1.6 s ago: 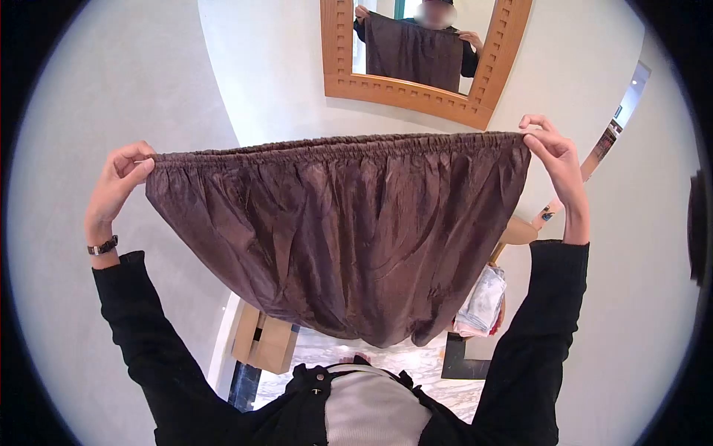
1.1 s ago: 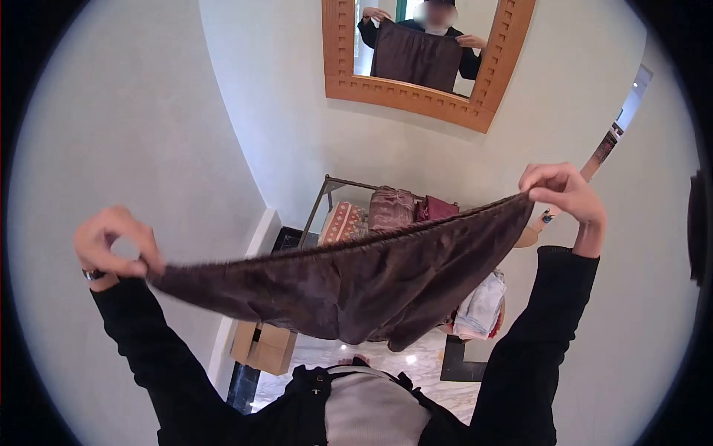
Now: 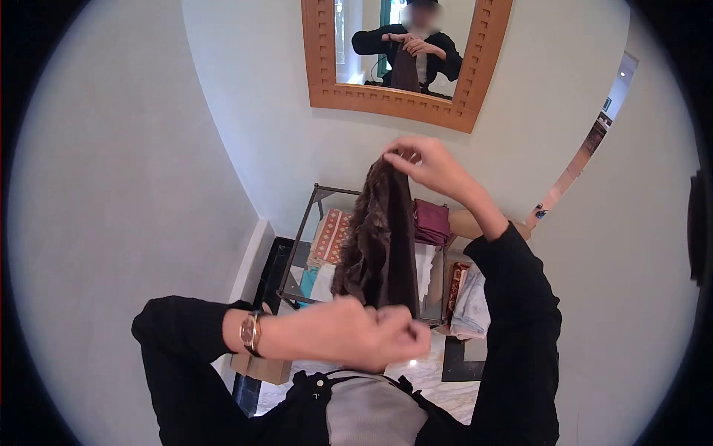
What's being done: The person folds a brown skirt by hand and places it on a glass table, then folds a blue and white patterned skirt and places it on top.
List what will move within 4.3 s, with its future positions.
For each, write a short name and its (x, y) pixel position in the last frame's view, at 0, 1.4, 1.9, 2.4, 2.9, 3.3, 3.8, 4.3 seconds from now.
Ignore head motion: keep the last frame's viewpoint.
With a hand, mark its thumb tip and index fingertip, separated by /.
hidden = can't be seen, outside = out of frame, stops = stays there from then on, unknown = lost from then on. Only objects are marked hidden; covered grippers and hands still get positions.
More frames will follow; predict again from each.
brown satin skirt: (382, 240) (372, 280) (373, 310) (332, 345) (307, 360) (295, 338) (300, 322) (308, 296)
left hand: (385, 331)/(405, 329) (301, 298)/(309, 287) (326, 403)/(339, 373) (284, 353)/(268, 343) (247, 374)/(263, 359) (239, 357)/(242, 347) (248, 354)/(234, 335) (211, 259)/(204, 238)
right hand: (391, 158)/(389, 153) (440, 236)/(424, 221) (435, 264)/(418, 250) (413, 301)/(389, 292) (376, 313)/(348, 312) (389, 264)/(367, 257) (406, 245)/(387, 235) (397, 170)/(381, 166)

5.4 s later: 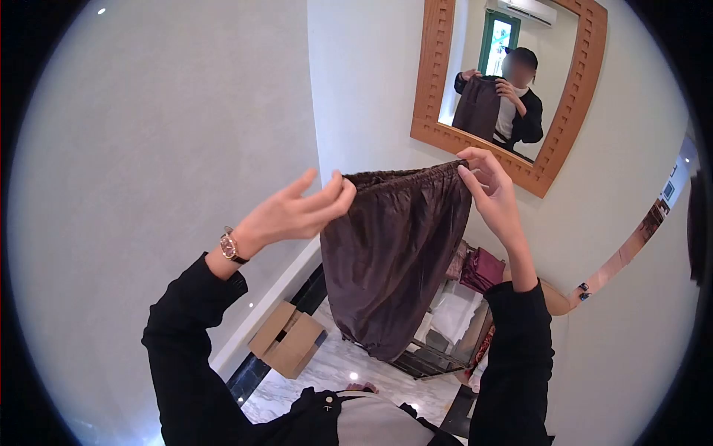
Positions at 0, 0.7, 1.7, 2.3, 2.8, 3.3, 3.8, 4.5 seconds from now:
brown satin skirt: (388, 262) (390, 265) (363, 275) (353, 274) (355, 274) (308, 185) (248, 174) (317, 230)
left hand: (325, 199)/(340, 186) (338, 220)/(357, 218) (386, 221)/(382, 214) (388, 227)/(385, 216) (377, 224)/(377, 205) (243, 25)/outside unknown
right hand: (463, 171)/(462, 156) (449, 184)/(446, 172) (394, 234)/(400, 213) (391, 244)/(395, 227) (370, 278)/(392, 238) (365, 307)/(365, 296) (350, 337)/(352, 330) (492, 304)/(489, 305)

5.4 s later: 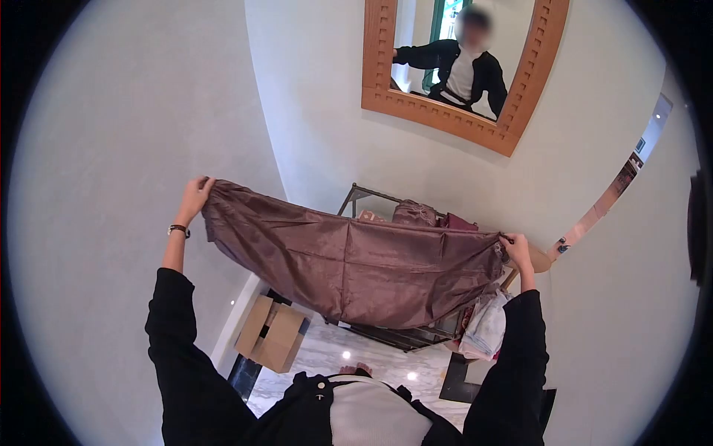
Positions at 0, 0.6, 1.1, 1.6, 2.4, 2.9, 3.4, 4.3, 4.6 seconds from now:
brown satin skirt: (351, 268) (401, 278) (403, 305) (426, 280) (409, 257) (398, 284) (405, 272) (401, 271) (398, 274)
left hand: (214, 177)/(209, 184) (379, 255)/(394, 242) (422, 253)/(415, 241) (364, 327)/(353, 310) (300, 241)/(287, 225) (324, 224)/(322, 219) (357, 219)/(354, 208) (330, 296)/(330, 275) (330, 286)/(323, 279)
right hand: (502, 237)/(504, 235) (428, 227)/(421, 207) (426, 263)/(427, 214) (496, 246)/(495, 220) (551, 240)/(554, 226) (490, 269)/(486, 262) (472, 262)/(473, 254) (467, 267)/(468, 260) (468, 268)/(469, 261)

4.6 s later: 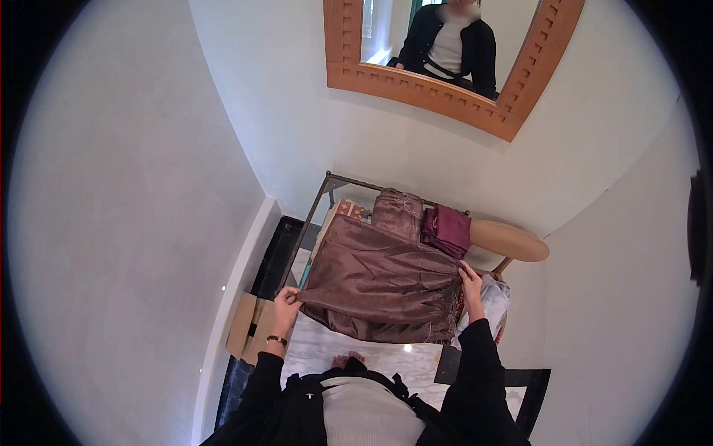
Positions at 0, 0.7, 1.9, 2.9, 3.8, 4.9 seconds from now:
brown satin skirt: (381, 283) (378, 285) (388, 287) (416, 343) (422, 384) (422, 293)
left hand: (305, 302)/(297, 295) (301, 318)/(299, 313) (333, 250)/(340, 227) (436, 394)/(440, 342) (373, 347)/(346, 258) (357, 306)/(374, 288)
right hand: (460, 270)/(461, 261) (459, 272)/(460, 262) (463, 289)/(467, 277) (434, 380)/(457, 343) (459, 397)/(467, 374) (460, 341)/(468, 323)

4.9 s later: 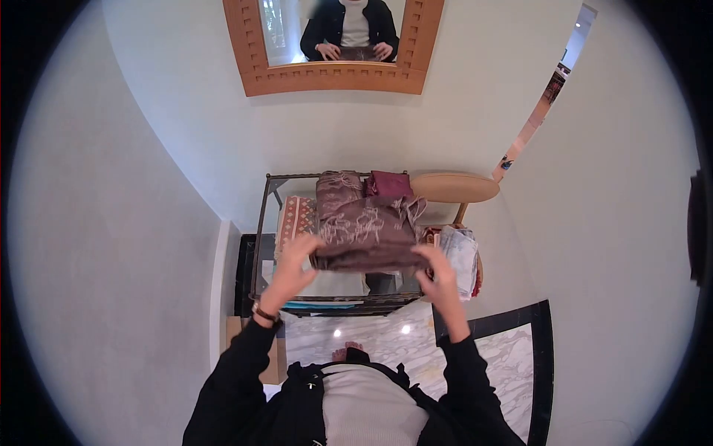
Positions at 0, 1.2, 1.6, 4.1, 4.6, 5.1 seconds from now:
brown satin skirt: (365, 236) (366, 267) (359, 261) hidden hidden (366, 264)
left hand: (313, 268)/(321, 246) (338, 278)/(339, 275) (338, 260)/(333, 257) unknown
right hand: (420, 272)/(418, 250) (400, 273)/(403, 259) (401, 253)/(407, 241) unknown

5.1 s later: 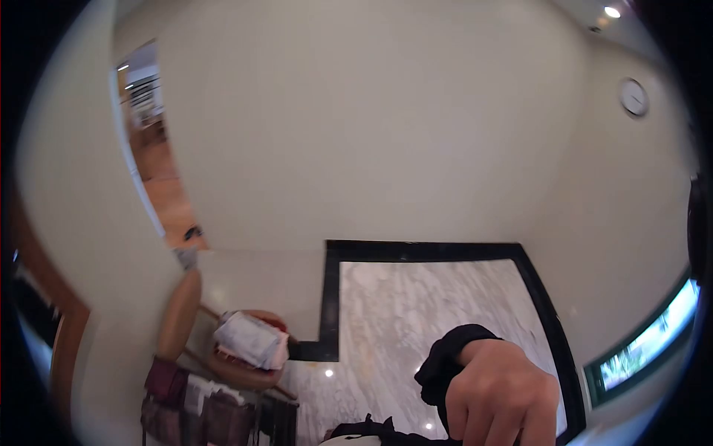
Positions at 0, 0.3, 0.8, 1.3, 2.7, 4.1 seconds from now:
left hand: (206, 443)/outside outside outside outside outside outside
right hand: outside outside (580, 406)/(585, 422) outside outside (244, 444)/(216, 429)

